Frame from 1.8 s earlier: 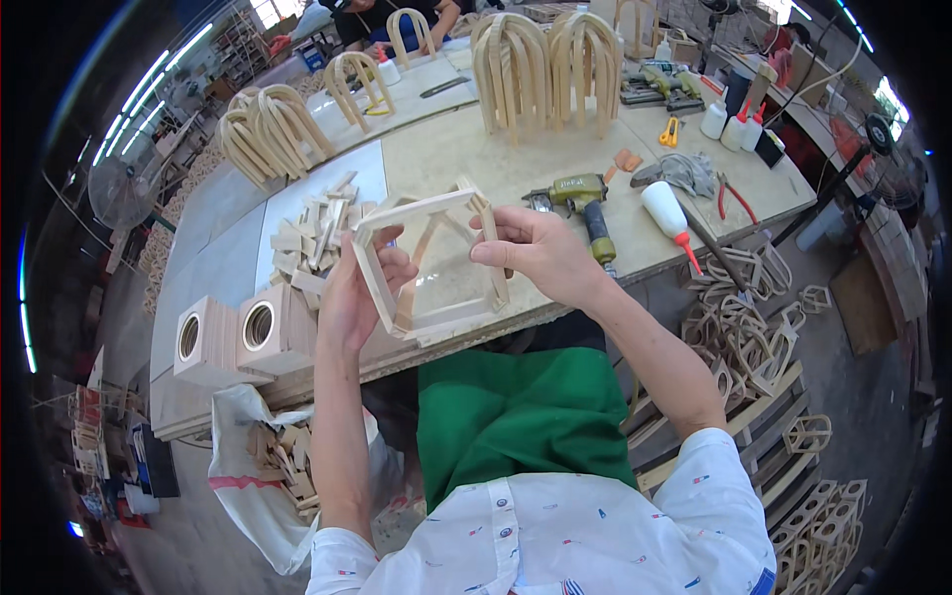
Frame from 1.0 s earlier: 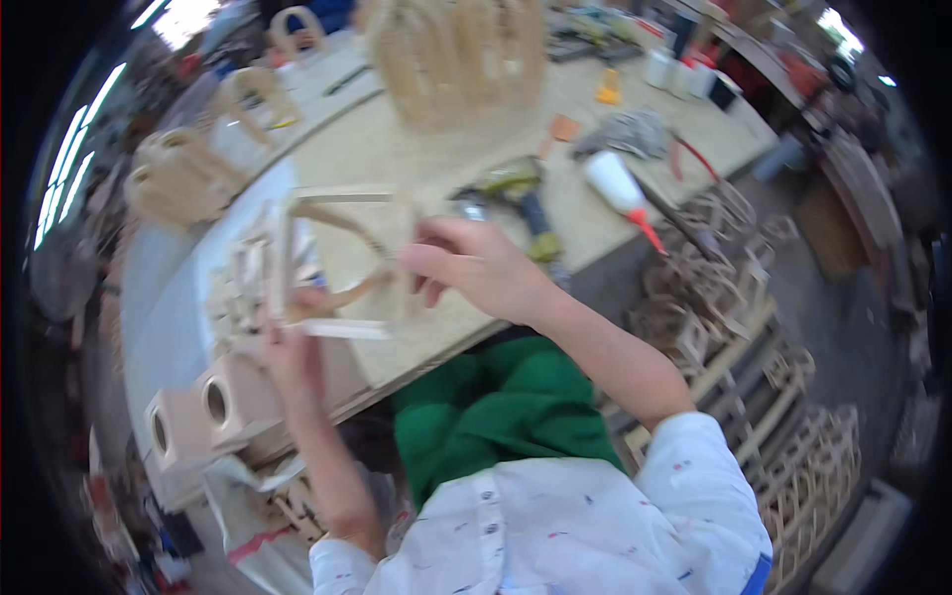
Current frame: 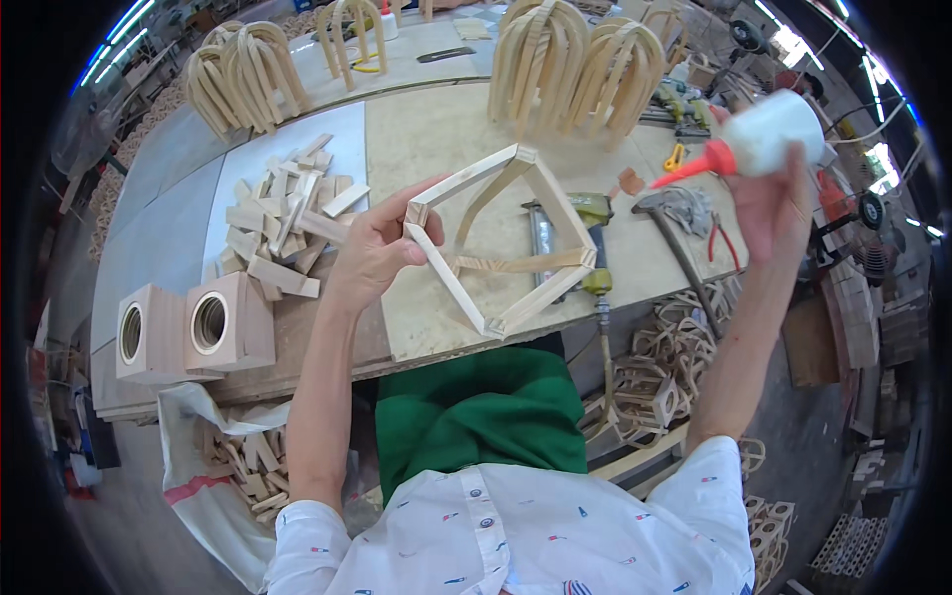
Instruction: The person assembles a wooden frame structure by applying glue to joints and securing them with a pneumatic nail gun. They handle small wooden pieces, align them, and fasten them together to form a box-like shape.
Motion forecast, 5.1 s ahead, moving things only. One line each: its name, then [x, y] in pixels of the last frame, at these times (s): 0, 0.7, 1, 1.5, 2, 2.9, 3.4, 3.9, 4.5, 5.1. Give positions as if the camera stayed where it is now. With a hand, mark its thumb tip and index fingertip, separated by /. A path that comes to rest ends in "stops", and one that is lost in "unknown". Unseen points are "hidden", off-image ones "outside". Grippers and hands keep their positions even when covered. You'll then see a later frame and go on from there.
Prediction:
wooden frame with crossed arches: [501, 241] [503, 259] [505, 265] [509, 265] [507, 267] [505, 265] [503, 261] [493, 258] [499, 257] [496, 244]
white glue bottle with red nozzle: [762, 140] [574, 56] [577, 69] [581, 79] [564, 86] [624, 89] [697, 118] [676, 130] [695, 142] [703, 167]
left hand: [432, 256]/[439, 180] [432, 244]/[456, 194] [439, 250]/[443, 226] [439, 239]/[454, 223] [434, 239]/[437, 234] [420, 244]/[466, 189] [414, 246]/[461, 197] [405, 247]/[450, 188] [415, 238]/[448, 214] [410, 227]/[410, 224]
right hand: [796, 144]/[760, 107] [628, 35]/[579, 5] [606, 56]/[570, 20] [608, 65]/[575, 30] [580, 68]/[552, 50] [634, 74]/[615, 54] [716, 117]/[700, 82] [680, 120]/[673, 98] [698, 129]/[683, 114] [702, 161]/[690, 141]

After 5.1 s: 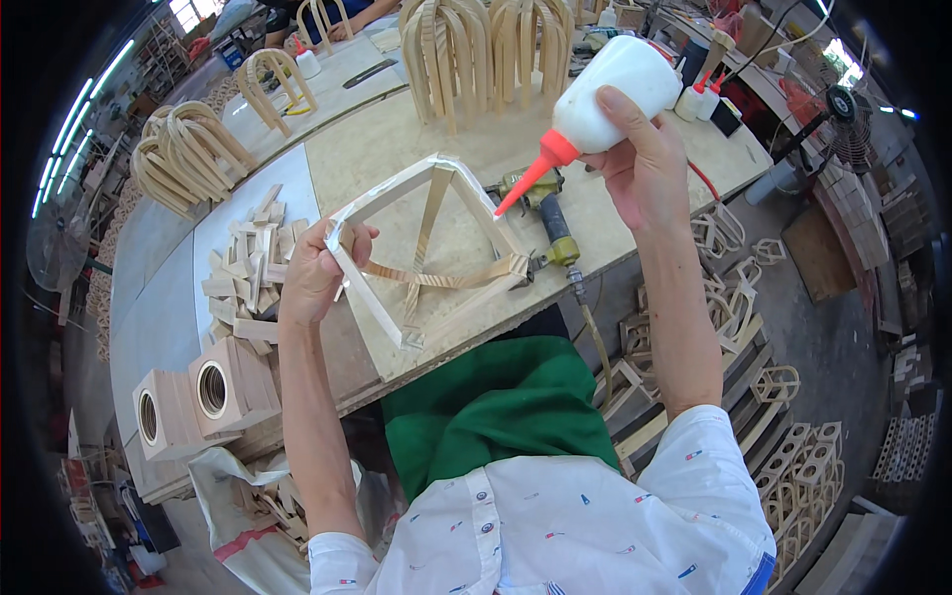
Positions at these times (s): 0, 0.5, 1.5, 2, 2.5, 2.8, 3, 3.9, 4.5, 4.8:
wooden frame with crossed arches: [427, 250] [410, 236] [414, 232] [414, 229] [418, 222] [417, 224] [418, 224] [423, 223] [433, 225] [438, 224]
white glue bottle with red nozzle: [610, 101] [638, 125] [667, 118] [613, 132] [647, 118] [616, 136] [610, 136] [657, 127] [573, 130] [621, 147]
left hand: [332, 263]/[347, 254] [307, 239]/[346, 236] [315, 239]/[351, 239] [318, 235]/[353, 230] [356, 243]/[355, 211] [354, 247]/[359, 224] [353, 247]/[359, 224] [362, 244]/[364, 218] [383, 242]/[378, 210] [396, 248]/[371, 200]
right hand: [607, 96]/[596, 80] [652, 120]/[623, 90] [681, 115]/[660, 86] [618, 126]/[601, 99] [666, 123]/[644, 76] [629, 133]/[602, 107] [622, 133]/[601, 99] [676, 127]/[651, 91] [576, 128]/[572, 100] [586, 183]/[609, 106]

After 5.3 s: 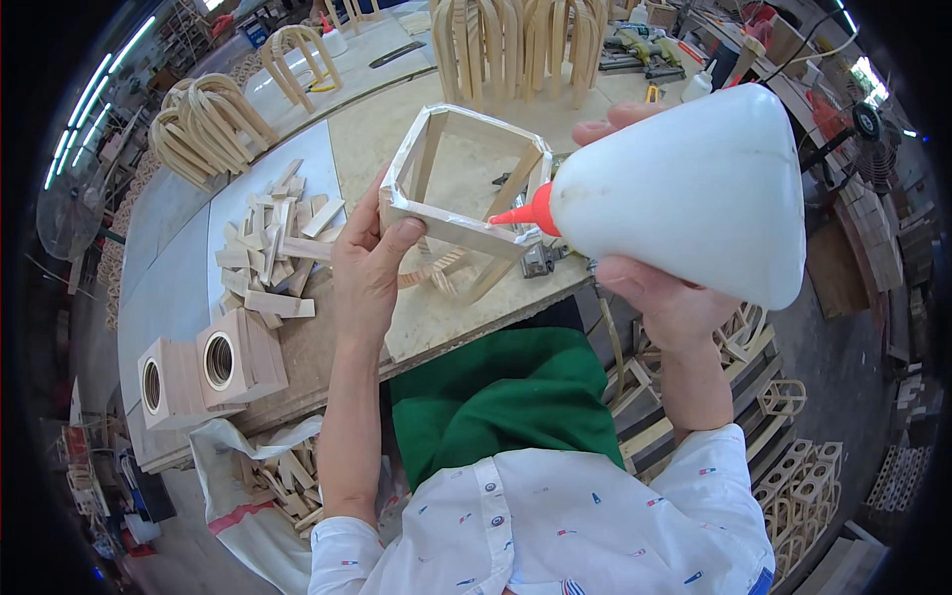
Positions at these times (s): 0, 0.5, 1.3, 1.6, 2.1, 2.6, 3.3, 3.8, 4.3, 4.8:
wooden frame with crossed arches: [466, 202] [467, 190] [405, 199] [406, 200] [425, 199] [414, 200] [433, 185] [390, 233] [394, 230] [406, 232]
white glue bottle with red nozzle: [672, 196] [536, 360] [647, 176] [638, 196] [649, 192] stops
square wooden plate with round hole: [219, 360] [219, 360] [219, 360] [219, 360] [219, 360] [219, 360] [222, 357] [365, 128] [369, 150] [381, 149]
left hand: [414, 212]/[408, 179] [428, 217]/[405, 170] [325, 240]/[335, 208] [324, 239]/[336, 213] [360, 239]/[358, 211] [383, 267]/[342, 216] [231, 348]/[219, 331] [359, 200]/[385, 148] [371, 214]/[395, 167] [404, 203]/[405, 151]
right hand: [564, 279]/[644, 120] [503, 339]/[504, 245] [640, 158]/[636, 159] [624, 194]/[634, 186] [640, 200]/[659, 180] [480, 230]/[472, 213] [482, 208]/[482, 197] [438, 215]/[446, 202] [435, 216]/[455, 211] [432, 224]/[449, 213]

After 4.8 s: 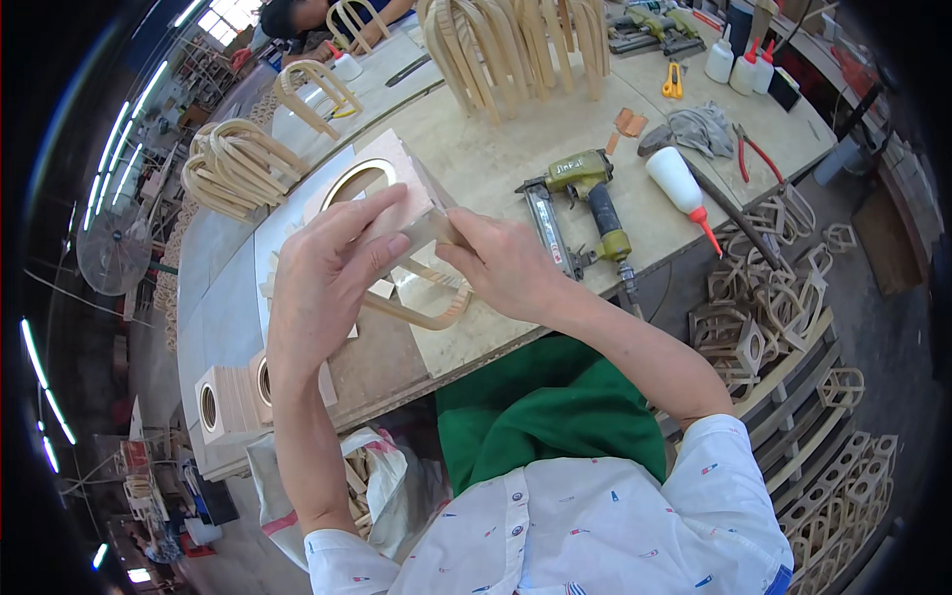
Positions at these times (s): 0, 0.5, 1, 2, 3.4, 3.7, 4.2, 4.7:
wooden frame with crossed arches: [412, 265] [416, 261] [423, 263] [446, 267] [444, 262] [428, 277] [426, 271] [433, 277]
square wooden plate with round hole: [361, 198] [372, 192] [377, 195] [377, 196] [374, 203] stops
green pneumatic nail gun: [576, 198] [576, 198] [576, 198] [588, 184] [555, 130] [585, 111] [463, 147] [430, 169]
left hand: [399, 242]/[395, 188] [406, 239]/[406, 196] [417, 243]/[414, 200] [441, 229]/[439, 192] [439, 248]/[429, 203] [383, 304]/[357, 246] [398, 291]/[371, 234] [407, 289]/[374, 233]
right hand: [443, 251]/[459, 237] [443, 254]/[462, 243] [449, 257]/[466, 244] [587, 193]/[596, 194] [514, 154]/[575, 168] [552, 134]/[568, 112] [419, 195]/[435, 151] [395, 234]/[413, 194]

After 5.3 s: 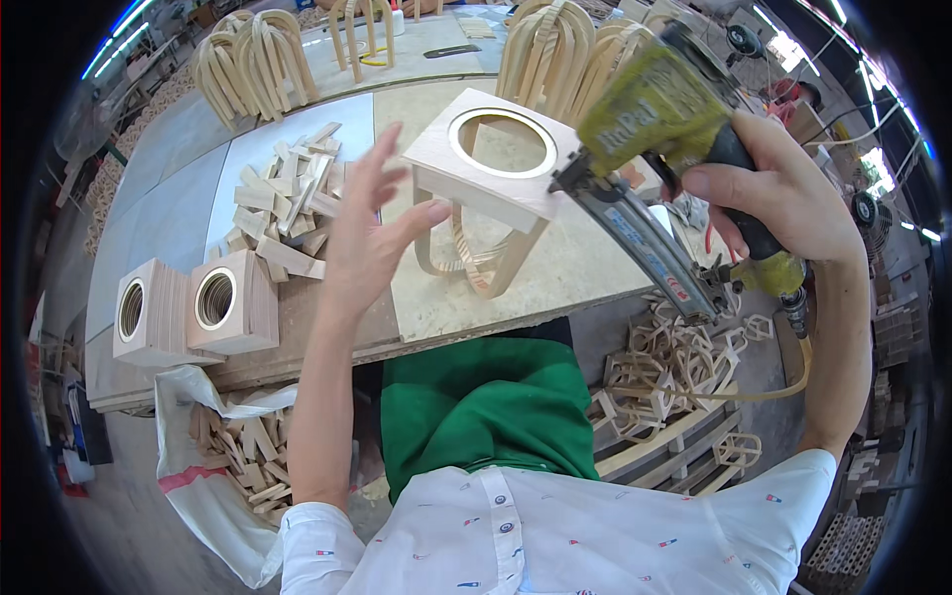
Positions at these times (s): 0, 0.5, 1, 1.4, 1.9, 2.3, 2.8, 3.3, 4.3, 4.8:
wooden frame with crossed arches: [480, 220] [522, 215] [526, 226] [528, 228] [516, 219] [513, 222] [536, 230] [533, 237] [462, 245] [599, 295]
square wooden plate with round hole: [501, 144] [528, 142] [521, 144] [524, 145] [507, 140] [511, 146] [538, 153] [539, 157] [469, 154] [495, 156]
green pneumatic nail gun: [669, 156] [695, 153] [623, 124] [622, 127] [632, 128] [687, 135] [621, 122] [614, 123] [555, 197] [532, 201]
left hand: [438, 211]/[393, 127] [515, 186]/[460, 132] [522, 196]/[465, 138] [525, 199]/[467, 139] [520, 220]/[445, 161] [482, 215]/[434, 149] [517, 222]/[471, 146] [518, 226]/[473, 149] [445, 198]/[406, 152] [376, 192]/[400, 174]
right hand: [691, 176]/[682, 169] [709, 167]/[701, 161] [640, 139]/[638, 137] [639, 141]/[639, 141] [653, 151]/[649, 145] [711, 156]/[692, 141] [656, 148]/[634, 128] [651, 151]/[631, 124] [568, 219]/[565, 203] [579, 265]/[578, 252]

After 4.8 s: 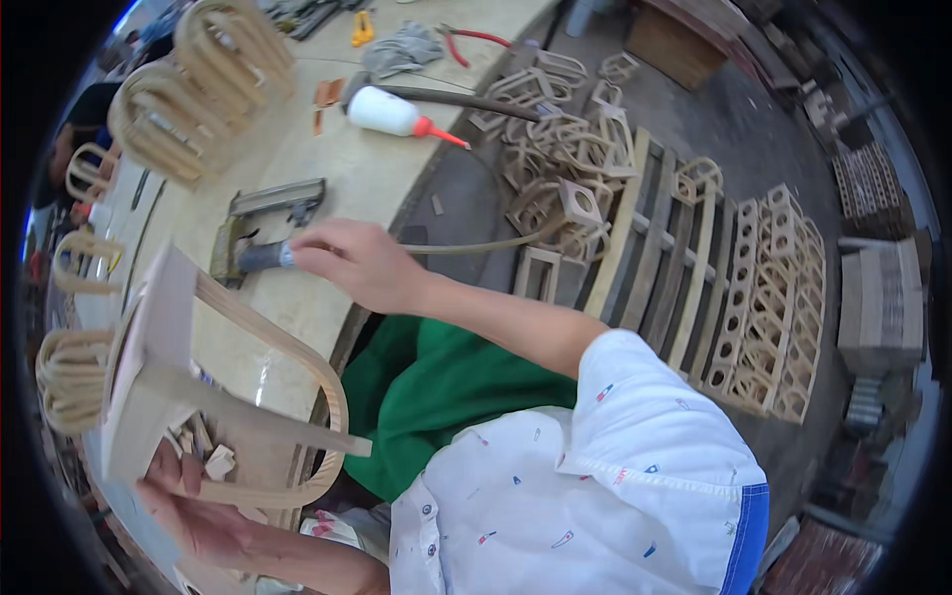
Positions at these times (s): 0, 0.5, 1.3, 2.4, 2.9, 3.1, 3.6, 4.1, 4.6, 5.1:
wooden frame with crossed arches: [238, 394] [515, 245] [593, 131] hidden hidden hidden hidden hidden hidden hidden
square wooden plate with round hole: [137, 350] [549, 123] hidden hidden hidden hidden hidden hidden hidden hidden
small wooden strip: [176, 434] [176, 434] [176, 434] [176, 434] [213, 398] [232, 386] [254, 361] [240, 369] [253, 377] [249, 380]
small wooden strip: [170, 391] [170, 391] [170, 391] [170, 391] [170, 391] [170, 391] [181, 369] [223, 365] [239, 372] [242, 382]
left hand: [137, 484]/[132, 449] [481, 166]/[474, 147] [381, 400]/[384, 409] [244, 483]/[234, 482] [221, 415]/[213, 402] [250, 397]/[251, 386] [189, 371]/[181, 373] [228, 372]/[228, 349] [258, 379]/[246, 359] [248, 394]/[231, 381]
right hand: [306, 265]/[301, 248] [569, 357]/[570, 311] [577, 178]/[574, 174] [322, 242]/[291, 221] [301, 337]/[287, 322] [257, 368]/[253, 362] [265, 352]/[262, 355] [250, 355]/[246, 352] [273, 358]/[268, 340] [279, 251]/[263, 234]

